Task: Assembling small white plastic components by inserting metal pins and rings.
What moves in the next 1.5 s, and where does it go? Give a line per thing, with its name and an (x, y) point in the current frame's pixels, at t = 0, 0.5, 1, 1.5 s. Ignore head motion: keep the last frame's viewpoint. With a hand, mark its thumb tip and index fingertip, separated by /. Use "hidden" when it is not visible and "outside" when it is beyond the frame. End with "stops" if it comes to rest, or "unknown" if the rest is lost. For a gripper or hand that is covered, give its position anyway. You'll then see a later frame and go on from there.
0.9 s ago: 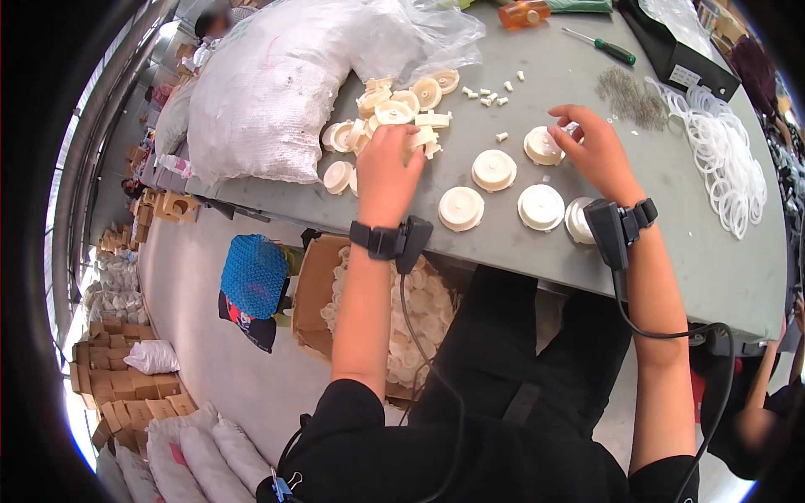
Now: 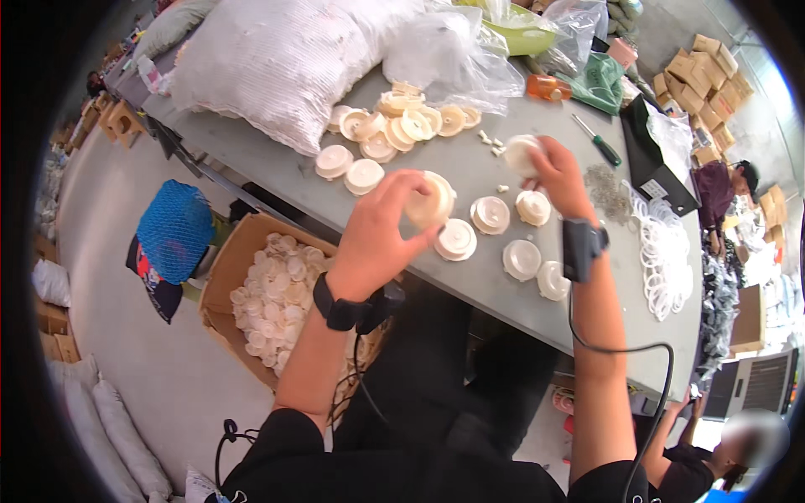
cream round plastic cap: (429, 200) (523, 275) (531, 289) (531, 289)
white round plastic cap: (523, 155) (591, 263) (586, 278) (586, 278)
left hand: (431, 221)/(422, 189) (517, 292)/(524, 260) (524, 209)/(528, 195) (548, 203)/(554, 196)
right hand: (527, 155)/(521, 155) (596, 257)/(598, 249) (495, 364)/(516, 293) (478, 325)/(499, 288)

